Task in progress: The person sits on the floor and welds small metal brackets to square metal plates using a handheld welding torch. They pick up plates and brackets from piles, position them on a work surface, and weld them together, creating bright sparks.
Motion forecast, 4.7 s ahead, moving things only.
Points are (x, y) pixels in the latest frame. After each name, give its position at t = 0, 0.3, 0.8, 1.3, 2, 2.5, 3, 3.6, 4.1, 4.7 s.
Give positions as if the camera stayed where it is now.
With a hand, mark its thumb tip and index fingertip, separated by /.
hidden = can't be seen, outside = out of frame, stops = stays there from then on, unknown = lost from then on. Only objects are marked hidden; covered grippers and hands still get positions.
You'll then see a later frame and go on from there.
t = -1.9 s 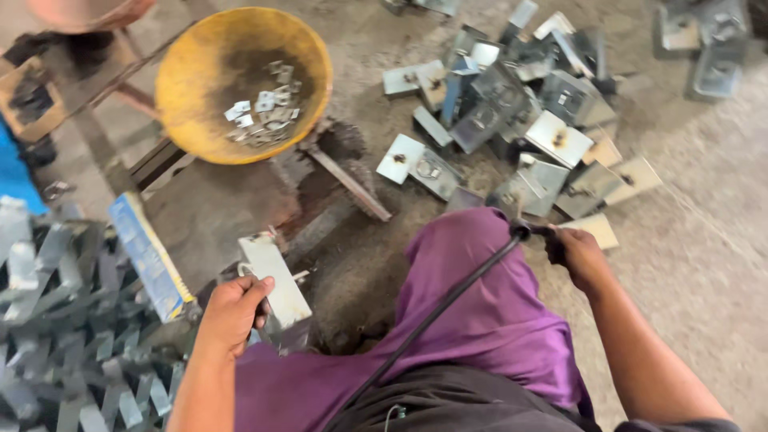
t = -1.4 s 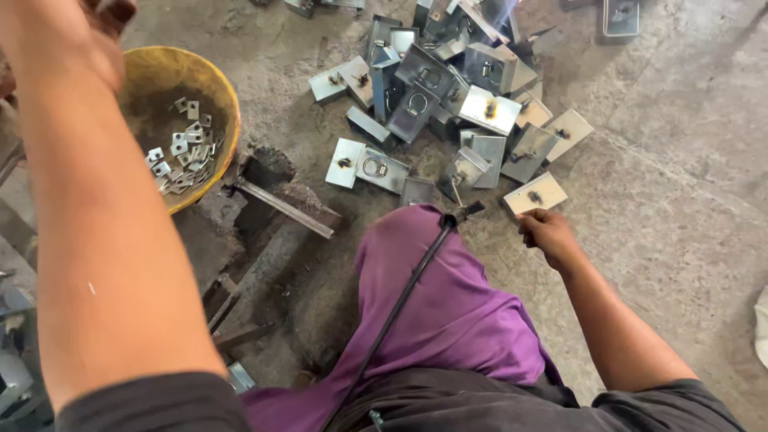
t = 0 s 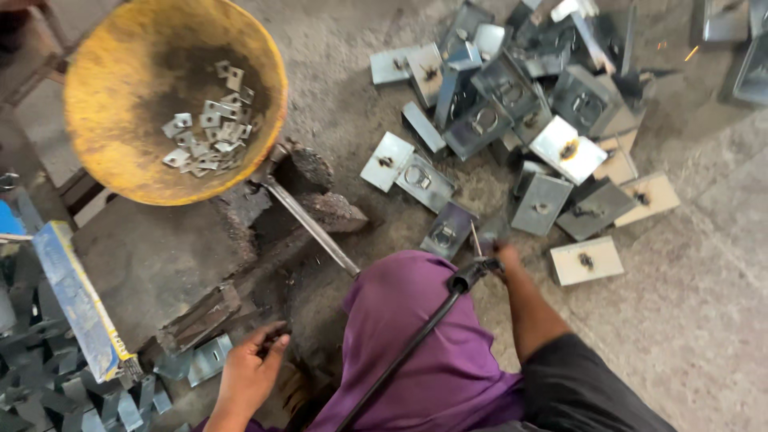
rectangular galvanized metal box: (486, 244) (516, 232) (324, 165) (207, 251) (180, 260) stops
small metal bracket with hole: hidden hidden hidden hidden hidden hidden hidden (236, 300) (245, 311) (250, 314)
left hand: (284, 337)/(281, 325) (275, 346)/(272, 334) (228, 319)/(234, 304) (197, 320)/(187, 305) (182, 312)/(157, 310) (145, 329)/(120, 330) (150, 340)/(124, 339) (234, 297)/(241, 285) (242, 308)/(250, 306) (240, 311)/(248, 314)
right hand: (481, 249)/(485, 233) (529, 211)/(524, 216) (351, 146)/(348, 146) (221, 222)/(227, 195) (208, 226)/(203, 186) (217, 95)/(218, 76) (222, 84)/(215, 71) (235, 289)/(234, 283) (249, 312)/(212, 296) (335, 241)/(328, 204)

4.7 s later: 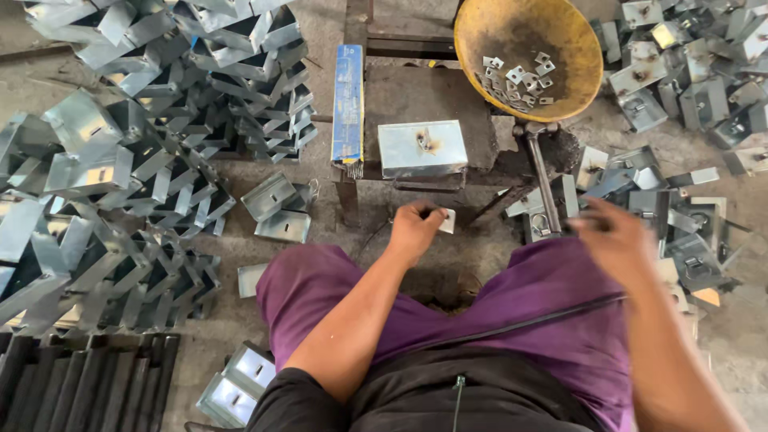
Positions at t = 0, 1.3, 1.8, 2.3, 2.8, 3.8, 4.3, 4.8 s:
welding electrode holder with black cable: hidden (553, 146) (463, 197) (438, 202) (434, 207) (429, 203) (446, 191) (429, 201)
small metal bracket with hole: (446, 221) (377, 177) (370, 177) stops
left hand: (444, 213)/(443, 219) (378, 180)/(382, 187) stops
right hand: (574, 227)/(585, 203) (565, 167)/(569, 135) (446, 242)/(475, 174) (427, 252)/(447, 187) (424, 254)/(443, 190) (426, 257)/(437, 193) (436, 236)/(452, 189) (426, 254)/(440, 189)

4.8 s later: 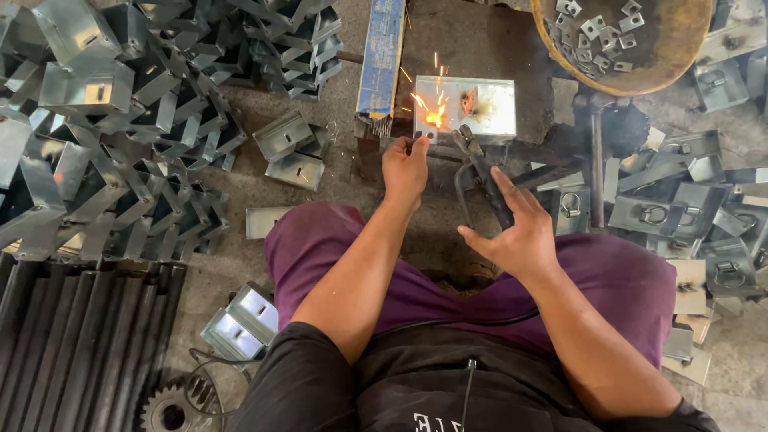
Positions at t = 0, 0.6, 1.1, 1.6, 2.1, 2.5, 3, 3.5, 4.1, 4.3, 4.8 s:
welding electrode holder with black cable: (484, 176) (483, 185) (484, 178) (526, 171) (515, 161) (446, 189) (439, 176) (445, 176) (449, 182) (451, 179) (461, 170)
small metal bracket with hole: (426, 133) hidden hidden hidden (428, 135) (435, 132) (445, 128) stops
left hand: (424, 138)/(423, 151) (421, 140)/(420, 138) (422, 139)/(422, 144) (424, 133)/(428, 145) (427, 136)/(429, 144) (438, 151)/(443, 159) (472, 199)/(481, 184) (470, 160)/(487, 146) (474, 165)/(489, 151) (479, 172)/(492, 158) (494, 196)/(502, 184)
right hand: (464, 230)/(498, 165) (462, 231)/(492, 168) (464, 232)/(494, 166) (505, 200)/(545, 143) (520, 199)/(539, 135) (452, 226)/(455, 169) (438, 213)/(437, 166) (442, 211)/(443, 162) (451, 209)/(457, 176) (454, 207)/(449, 185) (485, 185)/(492, 147)

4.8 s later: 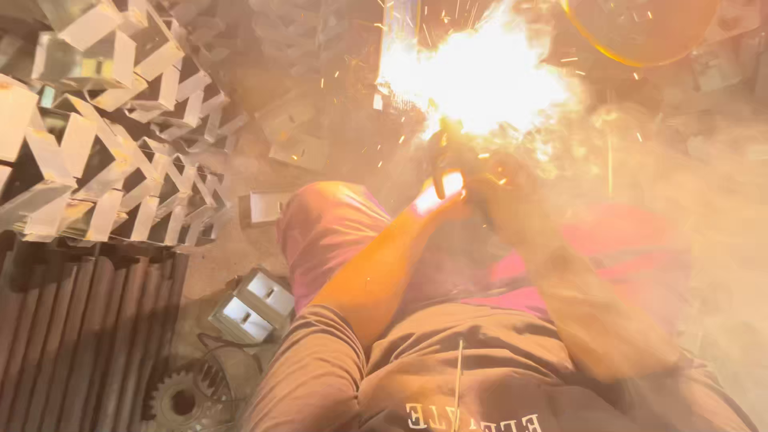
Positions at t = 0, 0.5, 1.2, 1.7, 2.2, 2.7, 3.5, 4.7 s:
welding electrode holder with black cable: (454, 162) (638, 152) (627, 154) (581, 129) (553, 118) (539, 115) (543, 117) (502, 148)
rectangular galvanized metal box: (463, 95) (463, 95) (444, 89) (457, 93) (446, 89) (457, 92) stops
small metal bracket with hole: (437, 120) (437, 120) (424, 53) (466, 49) (480, 50) stops
left hand: (486, 188)/(493, 176) (519, 183)/(507, 150) (469, 148)/(471, 140) (448, 142)/(404, 77) (406, 128)/(398, 42) (422, 183)/(410, 174) (427, 184)/(422, 183) (409, 135)/(412, 139)
right hand: (479, 173)/(485, 135) (699, 145)/(641, 138) (651, 144)/(625, 151) (568, 140)/(571, 136) (521, 145)/(567, 109) (511, 146)/(551, 106) (512, 144)/(557, 107) (483, 183)/(516, 132)

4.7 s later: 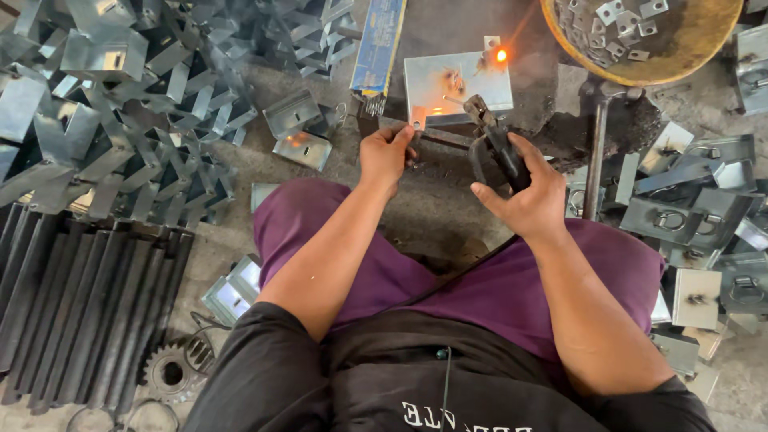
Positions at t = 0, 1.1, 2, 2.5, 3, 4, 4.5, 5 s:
welding electrode holder with black cable: (498, 150) (466, 151) (467, 156) (471, 151) (481, 149) (446, 175) stops
small metal bracket with hole: (418, 118) (423, 119) (426, 120) (428, 120) (435, 124) stops
left hand: (411, 127)/(414, 131) (420, 124)/(421, 134) (421, 127)/(420, 136) (421, 125)/(420, 134) (448, 178)/(443, 175) (456, 236)/(457, 229) (459, 232)/(461, 227) (459, 229)/(461, 226)
right hand: (475, 184)/(514, 134) (459, 188)/(487, 141) (458, 191)/(489, 142) (463, 187)/(496, 139) (491, 186)/(507, 141) (451, 201)/(455, 172) stops

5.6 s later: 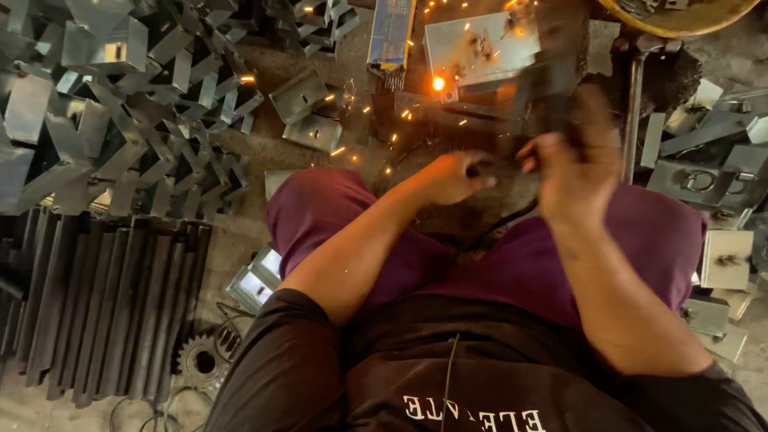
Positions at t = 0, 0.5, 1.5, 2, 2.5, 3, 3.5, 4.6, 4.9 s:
welding electrode holder with black cable: (556, 102) outside (546, 344) (546, 344) (546, 344) (546, 344) (546, 344) hidden hidden
rectangular galvanized metal box: (482, 50) (494, 53) outside hidden hidden hidden hidden hidden hidden
rectangular galvanized metal box: hidden (632, 359) (632, 359) (632, 359) (632, 359) (630, 406) (640, 413) outside (503, 20)
small metal bracket with hole: (446, 92) (430, 91) hidden hidden hidden hidden hidden hidden hidden
left hand: (490, 179)/(495, 160) (474, 95)/(480, 100) outside (492, 107)/(483, 87) (342, 47)/(328, 30) (349, 38)/(333, 22) (364, 36)/(349, 21) (453, 110)/(441, 98) (390, 66)/(392, 70)
right hand: (548, 138)/(568, 91) outside/(739, 237) (607, 342)/(584, 344) (550, 342)/(547, 345) (551, 348)/(557, 351) (547, 340)/(574, 349) (568, 349)/(579, 356) (697, 183)/(706, 178) (499, 119)/(486, 97)

